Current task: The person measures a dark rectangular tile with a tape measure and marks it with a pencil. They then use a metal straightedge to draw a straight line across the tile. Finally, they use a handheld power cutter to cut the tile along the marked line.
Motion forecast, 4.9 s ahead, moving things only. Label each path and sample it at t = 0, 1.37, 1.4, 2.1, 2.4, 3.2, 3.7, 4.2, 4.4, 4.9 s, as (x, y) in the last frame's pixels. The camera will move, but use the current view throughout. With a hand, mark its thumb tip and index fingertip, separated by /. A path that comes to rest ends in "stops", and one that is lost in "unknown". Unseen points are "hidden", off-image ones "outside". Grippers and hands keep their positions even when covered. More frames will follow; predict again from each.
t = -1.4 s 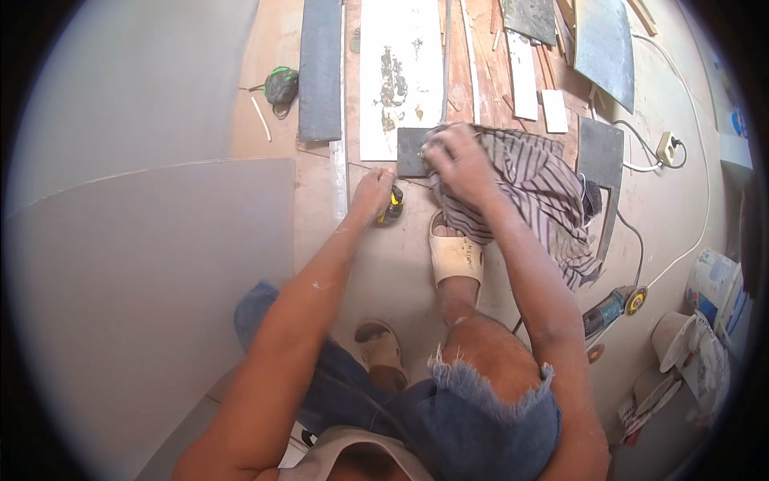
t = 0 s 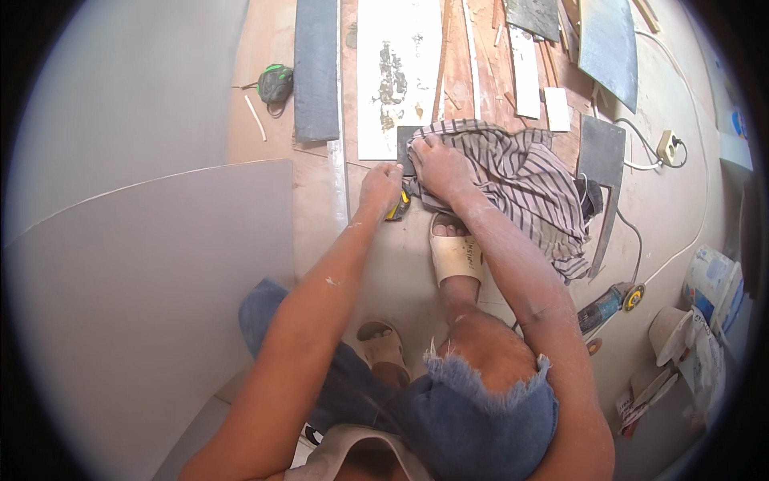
dark rectangular tile: (406, 144) (470, 151) (467, 154) (465, 155) (465, 155) (446, 132) (447, 144) stops
striped cloth: (517, 186) (560, 216) stops
yellow and black tape measure: (398, 204) (391, 227) (392, 227) (399, 246) (388, 245) (342, 219) (364, 223) (419, 242) (415, 231) (386, 193)
black and white marking pencil: hidden hidden hidden hidden hidden (523, 321) (523, 321) (501, 217) (486, 172) (504, 106)
left hand: (399, 167)/(397, 175) (405, 192)/(394, 203) (408, 194)/(396, 204) (432, 217)/(415, 216) (416, 221)/(409, 230) (354, 180)/(357, 196) (384, 189)/(378, 204) (447, 212)/(437, 224) (438, 197)/(430, 209) (402, 157)/(389, 167)
right hand: (424, 152)/(428, 144) (487, 164)/(482, 165) (483, 167)/(478, 169) (419, 228)/(418, 221) (438, 195)/(438, 191) (453, 131)/(448, 140) (506, 286)/(517, 287) (485, 215)/(488, 217) (463, 169)/(468, 174) (483, 103)/(490, 114)

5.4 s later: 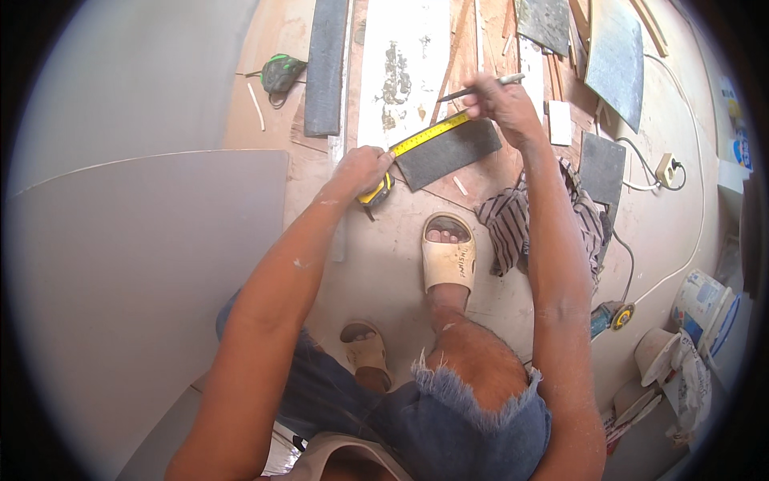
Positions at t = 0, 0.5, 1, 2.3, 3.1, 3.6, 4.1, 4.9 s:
yellow and black tape measure: (376, 191) (377, 192) (377, 192) (393, 220) (393, 229) stops
black and white marking pencil: (481, 88) (466, 104) (462, 105) (556, 134) (491, 136) (480, 139) (481, 138) (522, 143)
left hand: (393, 155)/(380, 163) (393, 157)/(380, 164) (394, 157)/(379, 164) (417, 185)/(403, 195) (415, 197)/(401, 209) stops
right hand: (482, 74)/(469, 87) (441, 115)/(443, 118) (439, 117)/(440, 119) (535, 117)/(531, 116) (463, 148)/(463, 148) (455, 157)/(458, 157) (456, 156)/(457, 157) (495, 133)/(490, 139)

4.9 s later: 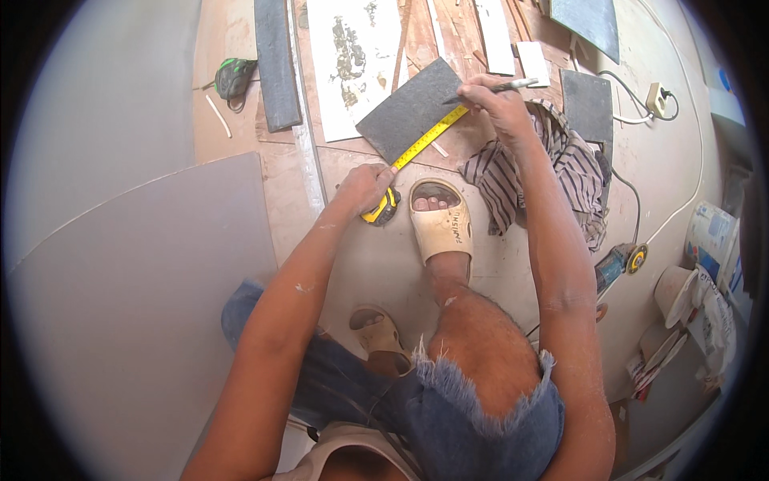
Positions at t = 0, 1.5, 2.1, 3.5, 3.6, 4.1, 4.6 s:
dark rectangular tile: (412, 112) (412, 112) (418, 107) (404, 80) stops
yellow and black tape measure: (381, 207) (295, 223) (295, 223) (295, 223) (295, 223) (295, 223) hidden
black and white marking pencil: (493, 90) (407, 174) (478, 152) (398, 211) stops
long metal straightedge: (300, 114) (341, 103) (391, 87) (374, 109) (374, 111) (379, 108) (379, 108)
left hand: (395, 170)/(384, 184) (381, 148)/(363, 155) (378, 136)/(379, 150) (366, 126)/(356, 60) (368, 126)/(355, 60) (370, 125)/(359, 61) (375, 127)/(364, 61)
right hand: (464, 86)/(460, 93) (393, 188)/(399, 184) (452, 172)/(460, 175) (388, 227)/(399, 222) (389, 226)/(400, 221) (390, 227)/(403, 227) (390, 228)/(404, 229)

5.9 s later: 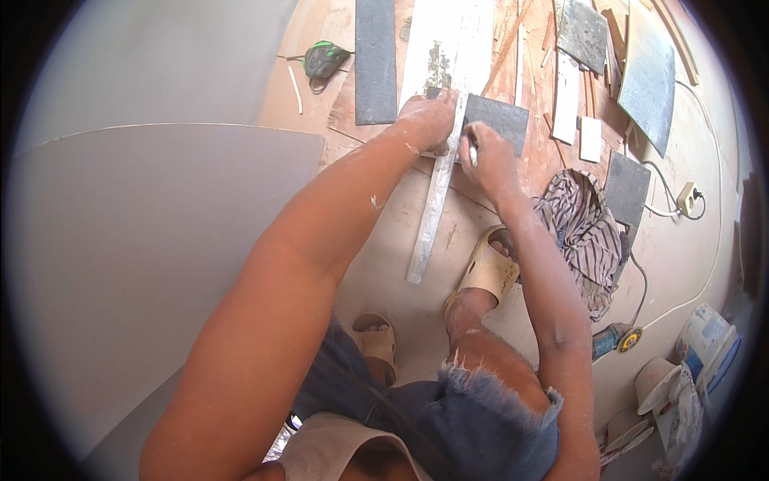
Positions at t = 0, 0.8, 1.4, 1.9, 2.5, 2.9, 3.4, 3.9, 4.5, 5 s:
dark rectangular tile: (481, 118) (481, 118) (481, 118) (481, 118) (475, 125) (476, 133) stops
yellow and black tape measure: hidden hidden hidden (337, 206) (405, 218) (439, 218) (382, 161) (380, 153) stops
black and white marking pencil: (472, 149) (467, 171) (473, 202) (603, 208) (512, 147) (478, 190) (532, 149) (560, 152) (533, 105) (493, 111)
long metal straightedge: (449, 142) (448, 142) (468, 141) (591, 139) (597, 152) stops
left hand: (439, 150)/(451, 90) (439, 151)/(451, 91) (372, 200)/(354, 164) (342, 216)/(326, 199) (420, 220)/(419, 213) (460, 219)/(446, 198) (416, 135)/(385, 147) (410, 127)/(378, 139) stops
right hand: (464, 139)/(469, 134) (460, 161)/(465, 159) (456, 203)/(461, 205) (588, 208)/(598, 202) (498, 158)/(517, 147) (456, 201)/(457, 199) (518, 144)/(517, 151) (551, 139)/(535, 146) (518, 92)/(513, 100) (464, 107)/(464, 113)

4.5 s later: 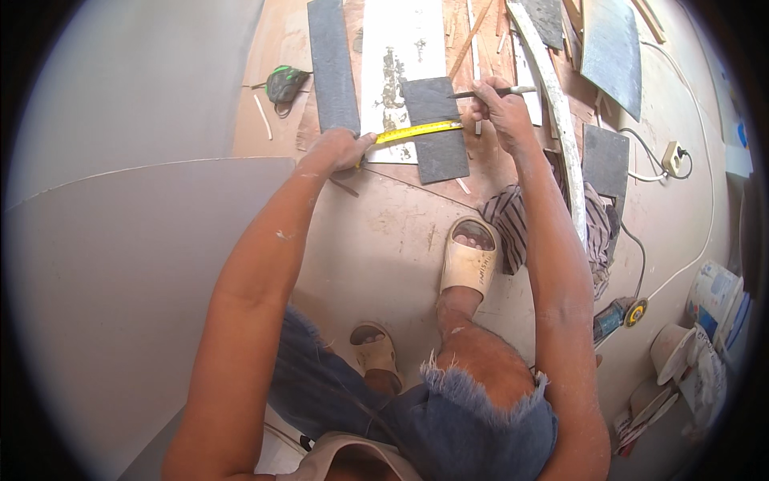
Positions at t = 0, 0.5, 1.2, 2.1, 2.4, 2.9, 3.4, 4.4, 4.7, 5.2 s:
dark rectangular tile: (435, 129) (435, 129) (435, 129) (435, 129) (435, 129) (432, 130) (436, 126) (462, 114) (456, 117) (437, 127)
yellow and black tape measure: (348, 166) (350, 165) (353, 166) (355, 174) (365, 189) (362, 189) (353, 191) (342, 203) (340, 201) (322, 199)
black and white marking pencil: (493, 93) (454, 106) (454, 108) (483, 105) (489, 149) (459, 148) (406, 157) (484, 137) (466, 154) (458, 86)
left hand: (374, 135)/(350, 152) (375, 135)/(350, 154) (376, 135)/(351, 153) (382, 143)/(358, 159) (383, 159)/(363, 172) (374, 156)/(362, 180) (357, 156)/(356, 177) (341, 165)/(346, 192) (341, 165)/(343, 194) (320, 159)/(324, 185)
right hand: (475, 83)/(472, 91) (424, 107)/(426, 114) (429, 114)/(428, 118) (452, 105)/(446, 111) (470, 150)/(471, 149) (448, 161)/(463, 153) (425, 166)/(428, 156) (488, 148)/(492, 129) (489, 156)/(474, 147) (450, 109)/(457, 107)

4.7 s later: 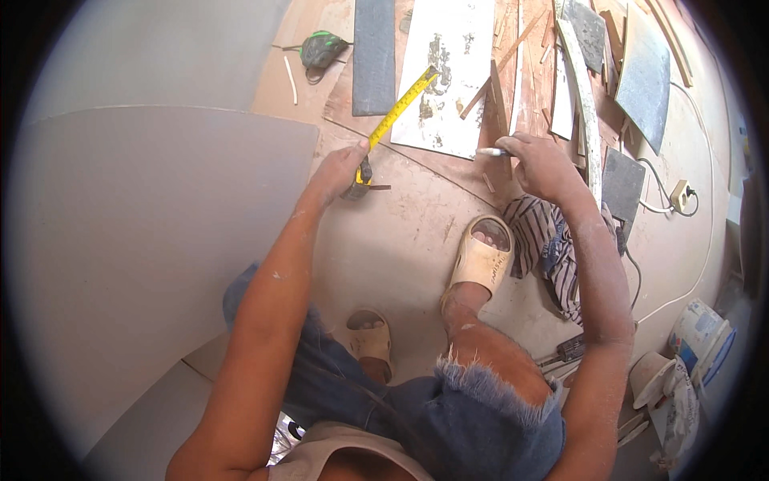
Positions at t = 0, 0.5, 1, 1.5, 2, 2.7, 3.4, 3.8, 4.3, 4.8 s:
dark rectangular tile: (499, 114) (478, 120) (462, 144) stops
yellow and black tape measure: (359, 178) (341, 173) (369, 177) (373, 173) (376, 173) (378, 174) (376, 172) (371, 131) stops
black and white marking pencil: (496, 152) (502, 85) (531, 109) (548, 138) (484, 140) (478, 142) (537, 126) (556, 125) (516, 86) (476, 86)
left hand: (367, 141)/(363, 171) (347, 131)/(344, 158) (401, 154)/(373, 168) (399, 156)/(370, 167) (402, 153)/(375, 161) (404, 154)/(375, 162) (405, 146)/(378, 154) (401, 108)/(373, 117) stops
right hand: (518, 158)/(505, 146) (491, 105)/(495, 105) (512, 113)/(515, 127) (550, 122)/(530, 134) (456, 141)/(454, 145) (452, 147)/(451, 148) (506, 111)/(500, 113) (532, 109)/(528, 107) (487, 82)/(485, 82) (454, 94)/(453, 95)

